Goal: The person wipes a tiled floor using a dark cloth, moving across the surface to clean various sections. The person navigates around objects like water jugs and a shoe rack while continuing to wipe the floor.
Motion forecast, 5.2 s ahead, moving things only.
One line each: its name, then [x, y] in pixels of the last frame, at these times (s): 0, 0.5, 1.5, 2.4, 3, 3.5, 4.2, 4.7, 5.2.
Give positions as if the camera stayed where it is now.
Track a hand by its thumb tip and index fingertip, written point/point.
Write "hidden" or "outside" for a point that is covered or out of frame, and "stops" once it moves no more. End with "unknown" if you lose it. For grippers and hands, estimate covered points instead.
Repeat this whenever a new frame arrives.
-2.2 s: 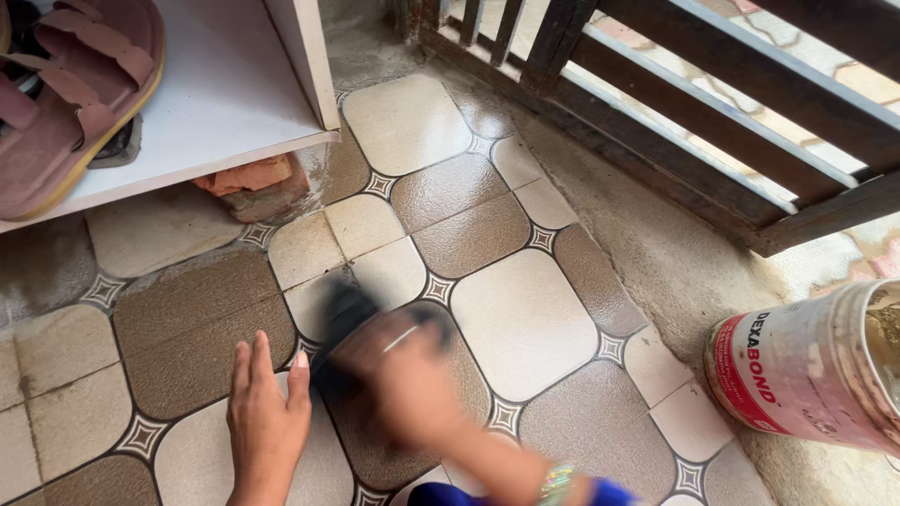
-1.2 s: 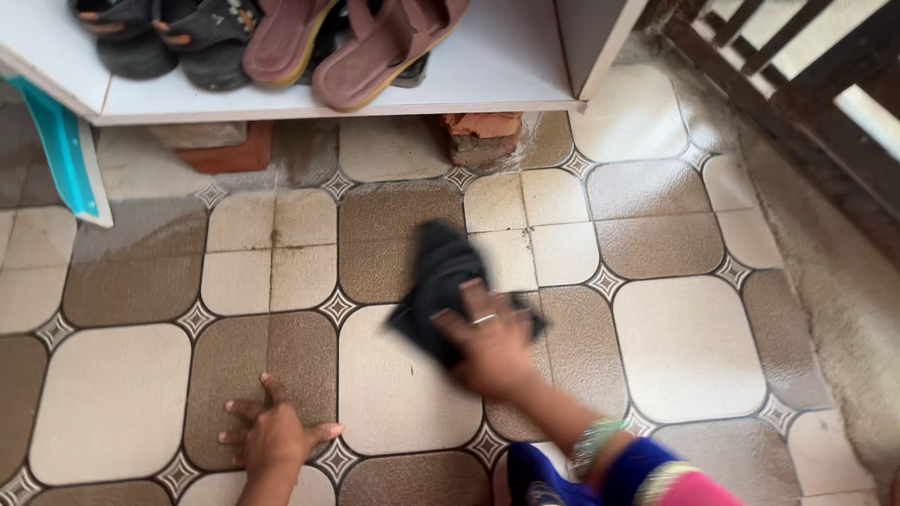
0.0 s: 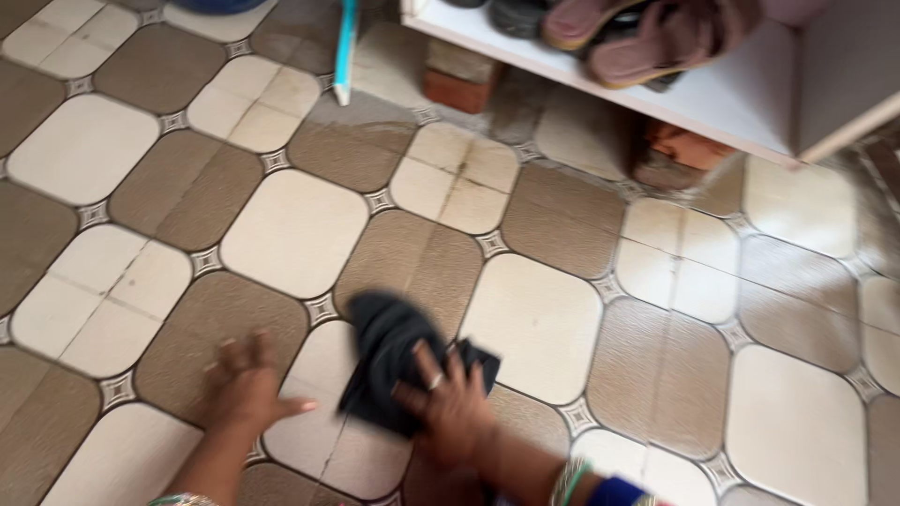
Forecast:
dark cloth: [405, 363] [492, 221] [287, 226] [160, 362] [82, 421] [12, 413] outside outside outside
left hand: [312, 406]/[256, 326] [304, 438]/[217, 378] [305, 464]/[255, 424] [172, 456]/[123, 371] [140, 458]/[41, 404] [83, 426]/outside outside outside outside
right hand: [415, 448]/[395, 389] [473, 244]/[483, 213] [276, 264]/[267, 224] [212, 420]/[167, 396] [142, 439]/[89, 426] [103, 419]/[45, 411] outside outside outside

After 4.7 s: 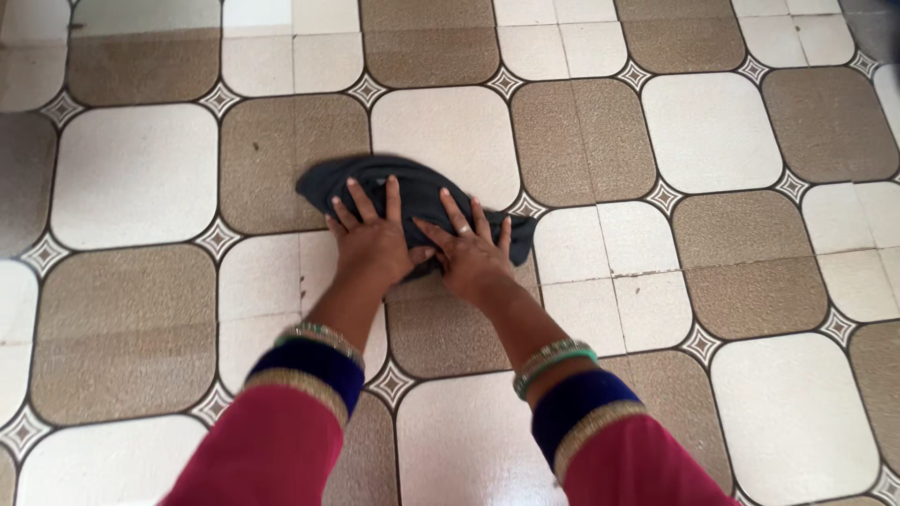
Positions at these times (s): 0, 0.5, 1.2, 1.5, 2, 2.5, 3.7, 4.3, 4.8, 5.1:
dark cloth: [412, 208] [410, 386] [400, 268] [368, 192] [293, 118] [330, 329] [366, 284] [434, 131] [477, 292] [470, 150]
left hand: [433, 254]/[390, 174] [435, 442]/[386, 359] [434, 317]/[380, 238] [409, 235]/[349, 163] [333, 151]/[259, 93] [374, 349]/[288, 311] [406, 313]/[326, 272] [457, 168]/[401, 115] [493, 337]/[453, 286] [486, 193]/[453, 135]
right hand: [435, 256]/[415, 221] [444, 453]/[421, 412] [437, 323]/[407, 284] [415, 241]/[381, 204] [353, 161]/[297, 128] [363, 369]/[346, 348] [423, 312]/[391, 295] [465, 167]/[447, 146] [518, 327]/[498, 310] [505, 180]/[489, 159]

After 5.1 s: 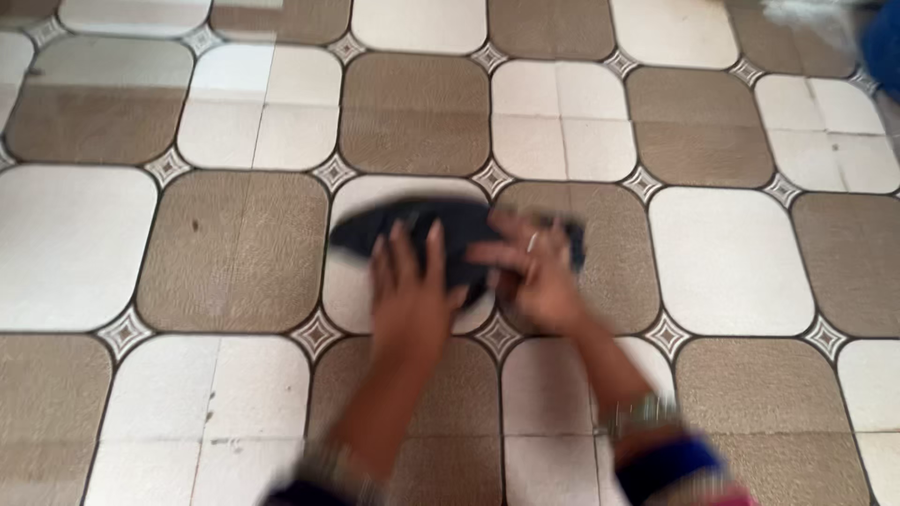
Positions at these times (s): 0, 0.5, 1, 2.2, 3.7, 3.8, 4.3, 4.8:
dark cloth: [453, 242] [487, 263] [430, 302] [284, 467] [112, 406] [46, 383] outside outside
left hand: [466, 291]/[434, 224] [488, 317]/[466, 253] [415, 359]/[396, 288] outside/[244, 449] [161, 460]/[49, 409] [102, 430]/outside outside outside
right hand: [490, 280]/[474, 254] [518, 306]/[506, 278] [450, 361]/[443, 321] outside/[288, 486] [175, 447]/[116, 418] [107, 412]/[45, 391] outside outside

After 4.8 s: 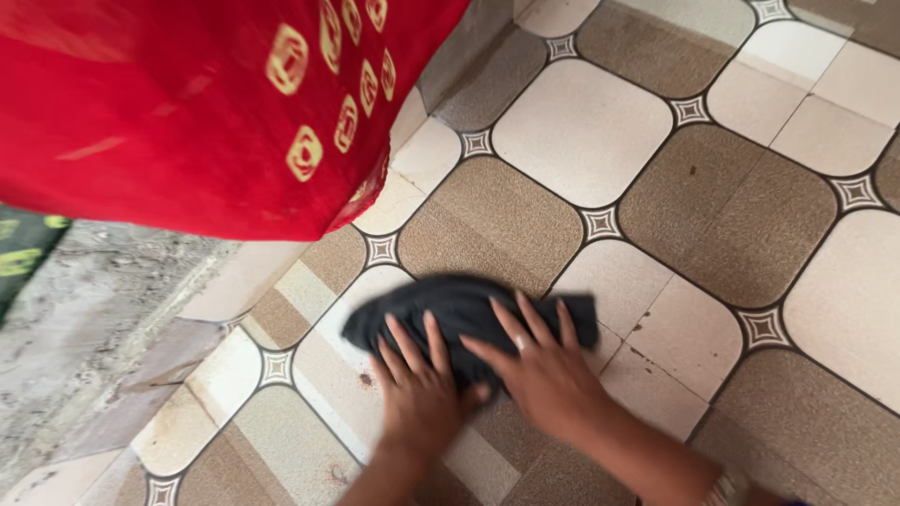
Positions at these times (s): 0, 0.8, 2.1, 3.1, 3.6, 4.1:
dark cloth: [464, 326] [388, 368] [833, 369] outside outside outside
left hand: [487, 389]/[425, 318] [439, 414]/[357, 378] [829, 441]/[793, 341] outside outside outside
right hand: [510, 377]/[465, 340] [448, 387]/[407, 385] [859, 436]/[852, 393] outside outside outside

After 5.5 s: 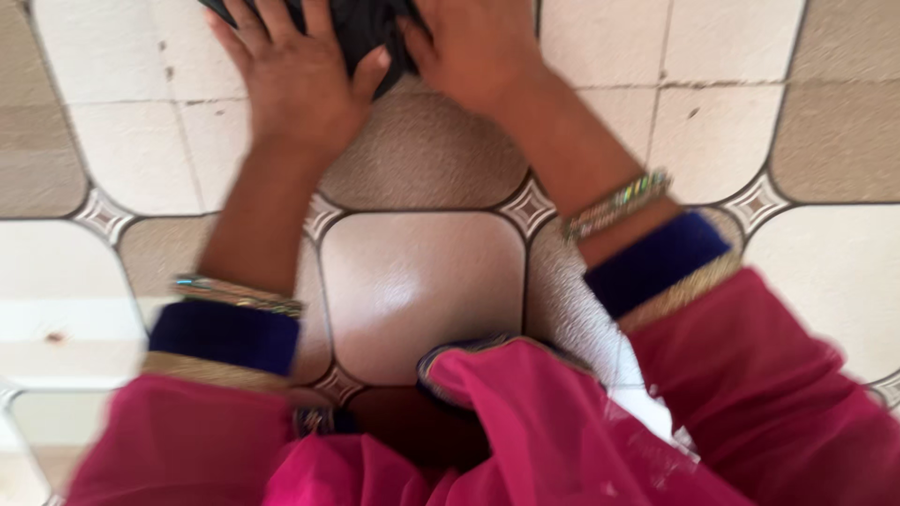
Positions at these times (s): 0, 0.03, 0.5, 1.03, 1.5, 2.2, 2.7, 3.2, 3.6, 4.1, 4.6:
dark cloth: [366, 28] [364, 30] [425, 193] [176, 85] [450, 203] [701, 235] outside [682, 50] [375, 134] [417, 182] [108, 199]
left hand: [383, 64]/outside [387, 64]/outside [450, 268]/[384, 187] [265, 149]/[140, 93] [504, 285]/[423, 218] [671, 321]/[704, 231] outside [666, 198]/[662, 73] [442, 237]/[359, 155] [476, 277]/[389, 199] [219, 255]/[114, 226]

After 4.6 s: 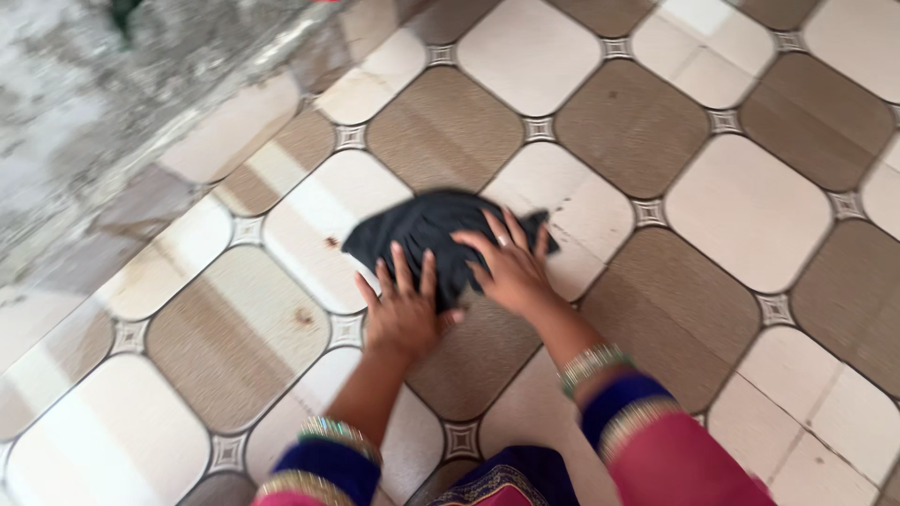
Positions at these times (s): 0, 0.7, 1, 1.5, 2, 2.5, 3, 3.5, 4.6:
dark cloth: [443, 242] [399, 319] [295, 232] [377, 335] [305, 189] [255, 349] [340, 347] [269, 292] [214, 397]
left hand: [465, 316]/[429, 254] [393, 347]/[373, 298] [301, 252]/[266, 215] [401, 383]/[356, 334] [313, 237]/[298, 187] [288, 395]/[245, 359] [314, 412]/[338, 353] [239, 350]/[254, 293] [227, 457]/[195, 405]
right hand: [473, 271]/[457, 240] [433, 334]/[408, 316] [331, 245]/[304, 229] [419, 358]/[391, 338] [338, 223]/[311, 192] [301, 363]/[253, 357] [384, 404]/[348, 350] [321, 331]/[267, 296] [273, 432]/[234, 387]

